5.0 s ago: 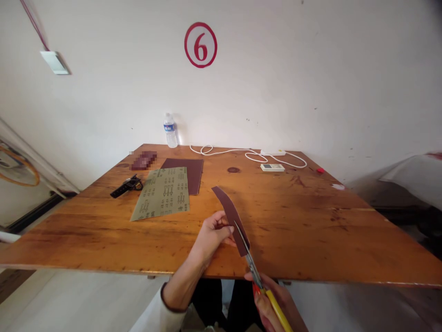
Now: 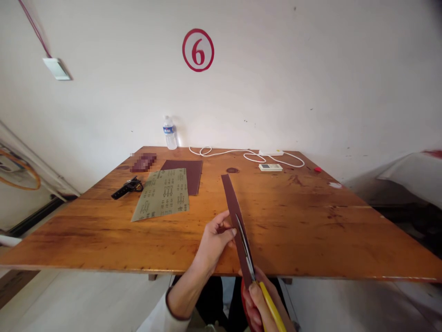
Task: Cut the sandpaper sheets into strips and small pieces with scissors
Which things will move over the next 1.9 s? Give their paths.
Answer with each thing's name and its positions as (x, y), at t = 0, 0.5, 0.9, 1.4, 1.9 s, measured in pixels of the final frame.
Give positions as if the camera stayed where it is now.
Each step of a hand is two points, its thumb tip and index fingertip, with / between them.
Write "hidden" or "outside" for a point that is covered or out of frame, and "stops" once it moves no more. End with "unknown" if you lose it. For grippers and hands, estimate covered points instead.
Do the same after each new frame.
left hand: (239, 230)/(236, 211) (239, 230)/(235, 211) (234, 218)/(232, 214) (233, 222)/(231, 211) (232, 223)/(231, 211)

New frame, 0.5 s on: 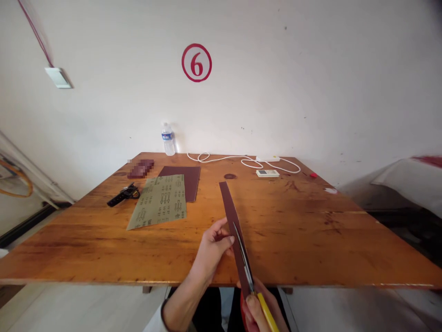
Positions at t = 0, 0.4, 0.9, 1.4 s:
left hand: (238, 238)/(233, 218) (232, 226)/(231, 221) (231, 230)/(230, 218) (231, 230)/(229, 218)

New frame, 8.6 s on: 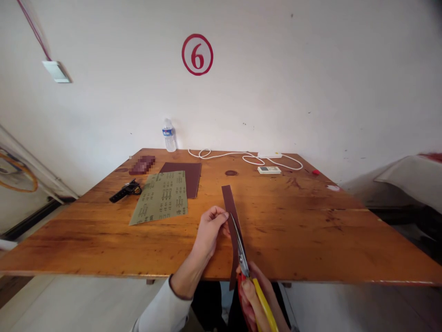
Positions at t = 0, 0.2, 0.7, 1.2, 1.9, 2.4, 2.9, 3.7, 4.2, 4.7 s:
long sandpaper strip: (233, 235) (233, 236) (232, 239) (232, 238) (231, 241) (228, 242) (230, 245) stops
right hand: (242, 276)/(235, 273) (245, 277)/(233, 272) (243, 276)/(230, 272) (241, 276)/(231, 273) (240, 280)/(233, 271) (242, 284)/(229, 280) (239, 277)/(228, 274) (237, 277)/(227, 274) (237, 277)/(227, 274) (240, 282)/(228, 279)

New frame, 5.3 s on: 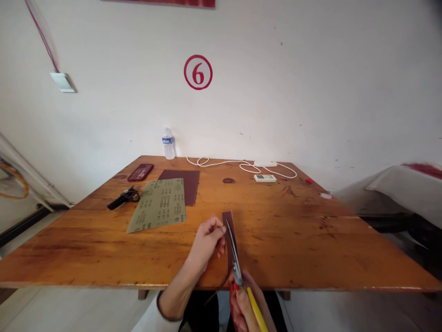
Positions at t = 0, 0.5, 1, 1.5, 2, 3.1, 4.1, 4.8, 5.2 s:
scissors with red and yellow handles: (239, 278) (239, 277) (239, 272) (238, 262) (237, 243) (233, 225) (245, 227) stops
long sandpaper strip: (230, 257) (231, 257) (228, 260) (228, 255) (225, 250) (219, 248) (216, 207) (229, 224) (211, 200)
narrow sandpaper strip: hidden hidden hidden hidden hidden (235, 270) (231, 210) stops
left hand: (228, 228)/(222, 233) (230, 228)/(222, 233) (230, 229)/(224, 234) (230, 222)/(225, 229) (231, 209)/(226, 214) (227, 209)/(221, 210) (197, 197)/(195, 202) (230, 245)/(238, 236) (237, 234)/(248, 227)
right hand: (239, 285)/(229, 275) (238, 284)/(228, 281) (241, 282)/(229, 277) (236, 267)/(230, 265) (233, 241)/(228, 245) (227, 220)/(223, 214) (252, 217)/(236, 221) (250, 216)/(238, 227) (245, 218)/(234, 229)

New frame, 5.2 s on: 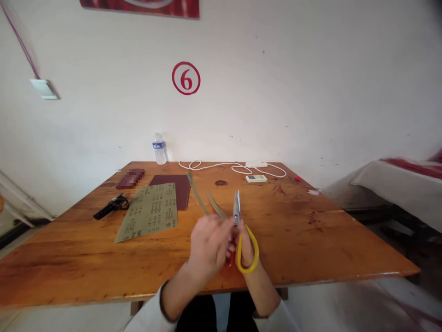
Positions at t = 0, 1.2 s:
scissors with red and yellow handles: (238, 229) (241, 256)
long sandpaper strip: (201, 203) (221, 210)
left hand: (227, 234)/(238, 227) (224, 209)/(225, 210)
right hand: (236, 219)/(226, 230) (241, 261)/(230, 254)

